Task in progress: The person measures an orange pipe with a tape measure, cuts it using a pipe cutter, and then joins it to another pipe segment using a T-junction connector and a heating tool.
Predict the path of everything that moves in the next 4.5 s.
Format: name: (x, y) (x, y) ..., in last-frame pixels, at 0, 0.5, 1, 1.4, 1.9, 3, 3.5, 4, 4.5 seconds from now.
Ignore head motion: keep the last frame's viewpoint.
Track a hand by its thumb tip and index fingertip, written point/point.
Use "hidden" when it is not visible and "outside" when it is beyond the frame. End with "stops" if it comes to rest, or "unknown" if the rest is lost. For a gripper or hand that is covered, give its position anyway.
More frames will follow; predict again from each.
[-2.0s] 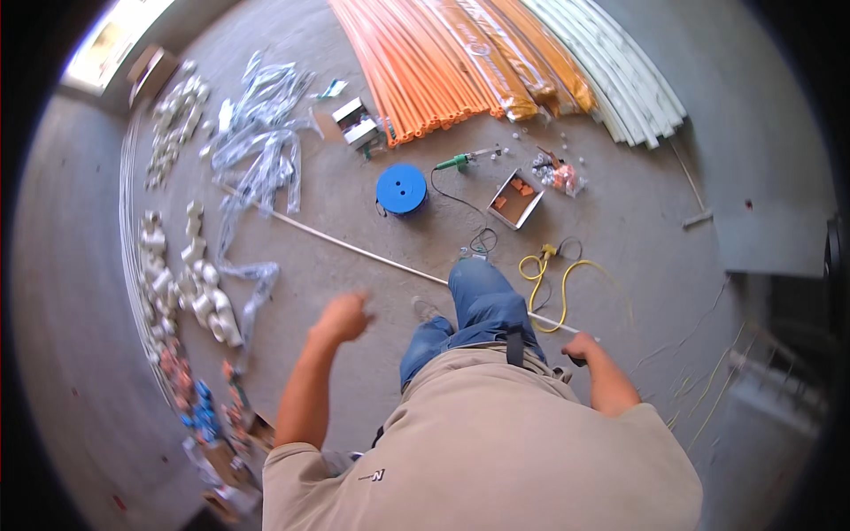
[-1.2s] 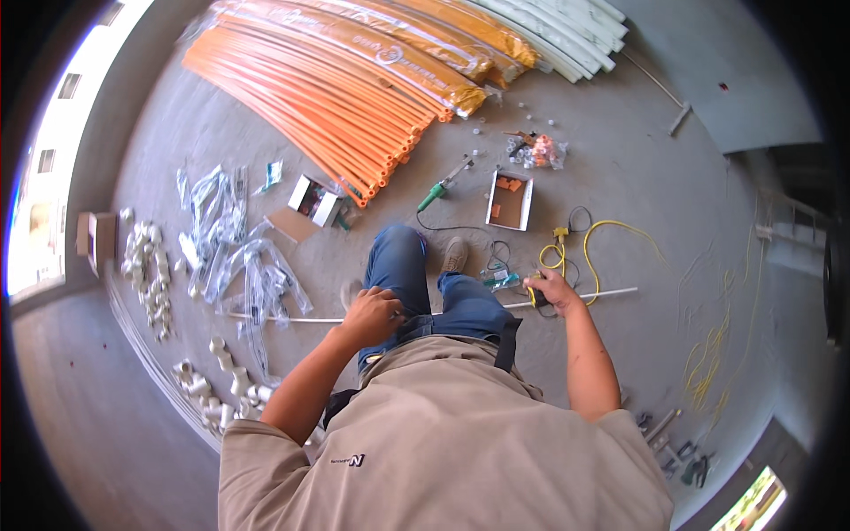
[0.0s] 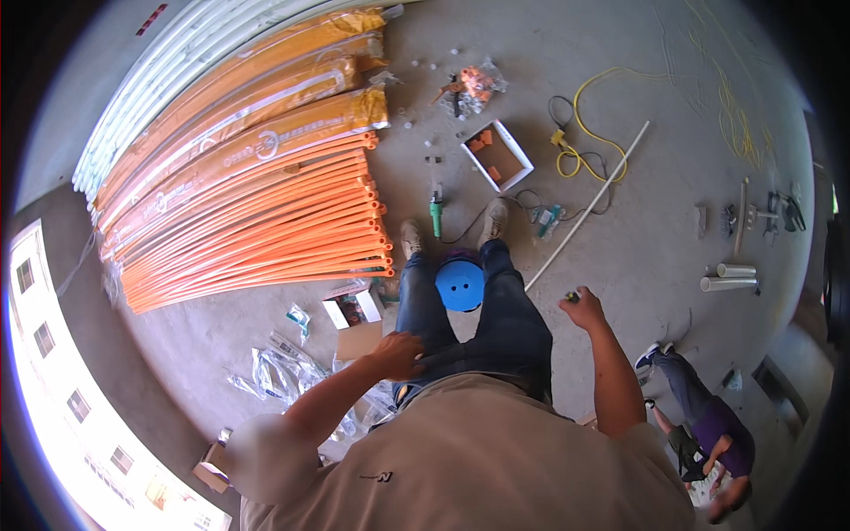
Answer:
yellow and black tape measure: (572, 297) (530, 221) (507, 169) stops
left hand: (422, 364)/(416, 356) (409, 322)/(402, 318) (415, 252)/(410, 235) (421, 253)/(418, 239) (429, 262)/(428, 254) (381, 218)/(388, 213) (383, 220)/(389, 215) (398, 231)/(403, 222) (408, 239)/(410, 230)
right hand: (558, 300)/(579, 285) (521, 223)/(536, 213) (509, 171)/(514, 159) (522, 151)/(521, 142) (445, 119)/(443, 116) (372, 111)/(370, 111) (377, 113)/(370, 97) (402, 104)/(406, 106) (525, 96)/(526, 96)

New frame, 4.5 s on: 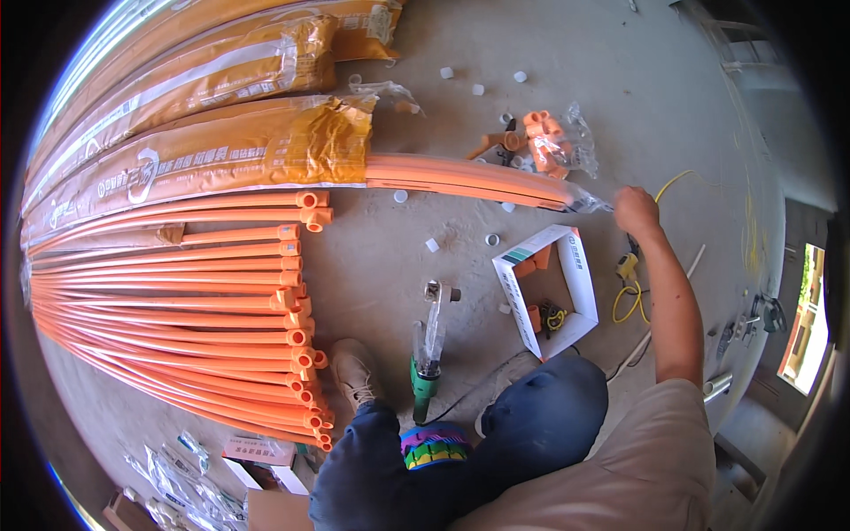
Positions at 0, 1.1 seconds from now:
bundle of orange pipes in clear sleeve: (465, 179) (488, 171)
left hand: outside (362, 377)/(354, 325)
right hand: (622, 201)/(619, 199) (531, 184)/(517, 156)

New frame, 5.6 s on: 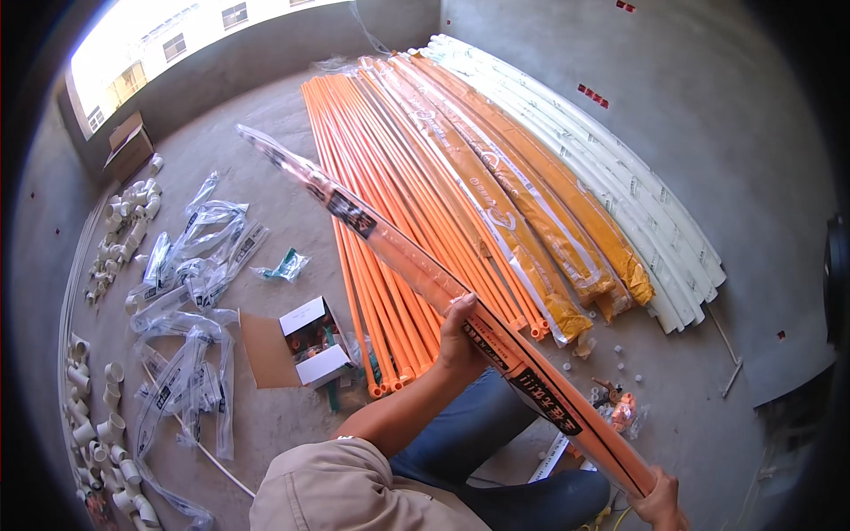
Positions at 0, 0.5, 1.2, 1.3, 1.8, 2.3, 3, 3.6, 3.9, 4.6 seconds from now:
bundle of orange pipes in clear sleeve: (458, 305) (559, 400) (531, 454) (505, 434) (401, 336) (430, 296) (477, 246) (475, 262) (488, 236) (486, 248)
left hand: (475, 295)/(495, 296) (458, 303)/(486, 309) (419, 327)/(440, 333) (412, 325)/(432, 336) (339, 248)/(365, 259) (369, 171)/(392, 171) (498, 263)/(510, 270) (470, 261)/(473, 260) (477, 224)/(485, 226) (502, 283)/(504, 287)
right hand: (631, 491)/(646, 472) (531, 379)/(548, 367) outside/(646, 528) outside outside outside (521, 330)/(533, 289) (523, 396)/(532, 381) (524, 326)/(528, 314) (523, 322)/(521, 325)

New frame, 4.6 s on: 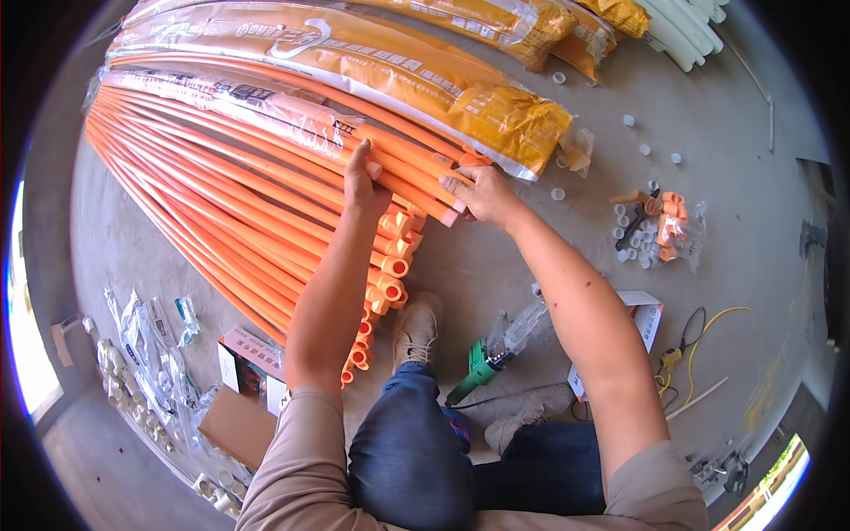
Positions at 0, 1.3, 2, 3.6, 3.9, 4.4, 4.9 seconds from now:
yellow and black tape measure: hidden hidden (604, 370) (604, 370) (604, 370) (604, 370) (625, 373)
bundle of orange pipes in clear sleeve: (292, 122) (262, 178) (122, 284) (175, 300) (178, 302) (205, 332) (209, 412)
single orange pipe: (412, 192) (535, 340) (423, 369) (510, 391) (521, 332) (581, 327) (626, 341)
left hand: (366, 137)/(378, 138) (453, 260)/(451, 249) (319, 344)/(307, 345) (313, 311)/(307, 309) (337, 310)/(322, 304) (424, 320)/(405, 307) (465, 355)/(446, 343)
right hand: (440, 188)/(446, 181) (610, 420)/(625, 418) (634, 380)/(643, 382) (663, 435)/(670, 437) (611, 432)/(615, 434) (597, 384)/(610, 375) (613, 375)/(634, 360)

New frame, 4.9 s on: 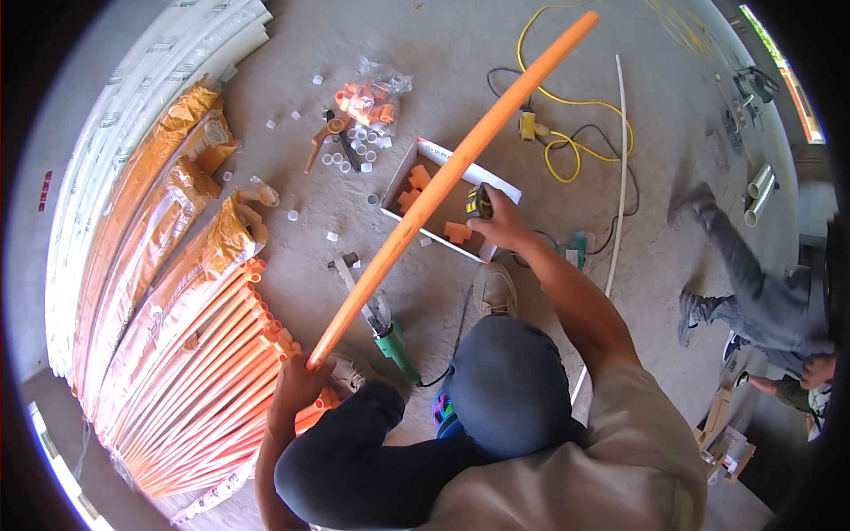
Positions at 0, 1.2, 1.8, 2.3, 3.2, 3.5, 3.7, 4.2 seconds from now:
yellow and black tape measure: (478, 203) (476, 315) (698, 290) (488, 236) (470, 230) (425, 274) (365, 368) (350, 408)
bundle of orange pipes in clear sleeve: (219, 491) hidden hidden hidden hidden hidden hidden outside
single orange pipe: (432, 196) (457, 122) (437, 85) (469, 70) (478, 77) (450, 103) (453, 136) (461, 183)
left hand: (329, 358)/(320, 364) (349, 356)/(333, 335) (327, 312)/(319, 313) (322, 290)/(322, 323) (327, 297)/(327, 326) (329, 298)/(327, 333) (360, 256)/(357, 300) (455, 188)/(456, 228)
right hand: (478, 217)/(481, 184) (462, 334)/(453, 295) (687, 261)/(683, 262) (514, 164)/(493, 171) (496, 154)/(467, 156) (448, 197)/(420, 216) (387, 295)/(358, 312) (355, 345)/(334, 366)

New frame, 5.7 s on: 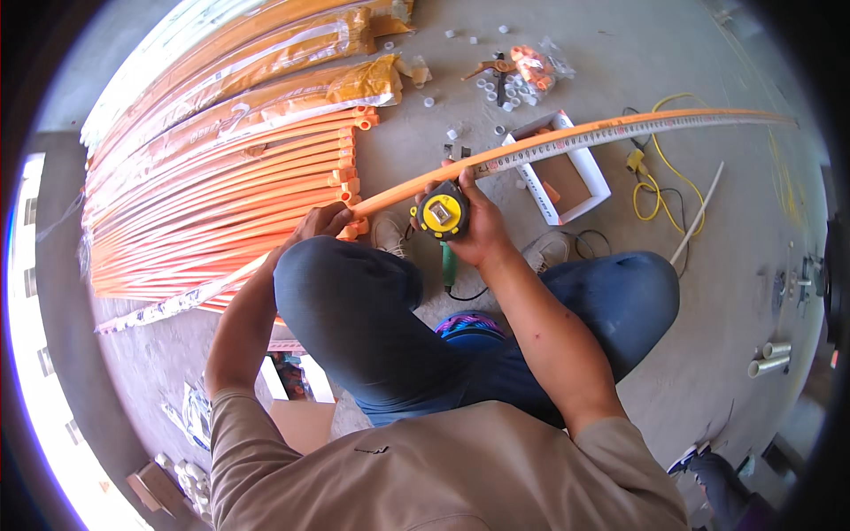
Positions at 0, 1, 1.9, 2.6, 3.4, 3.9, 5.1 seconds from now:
yellow and black tape measure: (442, 212) (391, 229) (391, 228) (520, 241) (670, 245) (587, 217) hidden
bundle of orange pipes in clear sleeve: (179, 304) (169, 292) (166, 294) (169, 299) (176, 298) (197, 251) (257, 206)
single orange pipe: (511, 150) (488, 153) (486, 153) (535, 120) (534, 136) (540, 144) (519, 192)
left hand: (352, 211)/(346, 215) (419, 156)/(418, 172) (452, 158)/(448, 184) (418, 156)/(407, 177) (377, 191)/(370, 205) (372, 194)/(361, 210) (415, 219)/(408, 227)
right hand: (470, 166)/(442, 159) (416, 178)/(388, 185) (414, 177)/(386, 186) (552, 200)/(525, 212) (645, 218)/(661, 230) (574, 220)/(593, 209) (492, 81)/(497, 85)

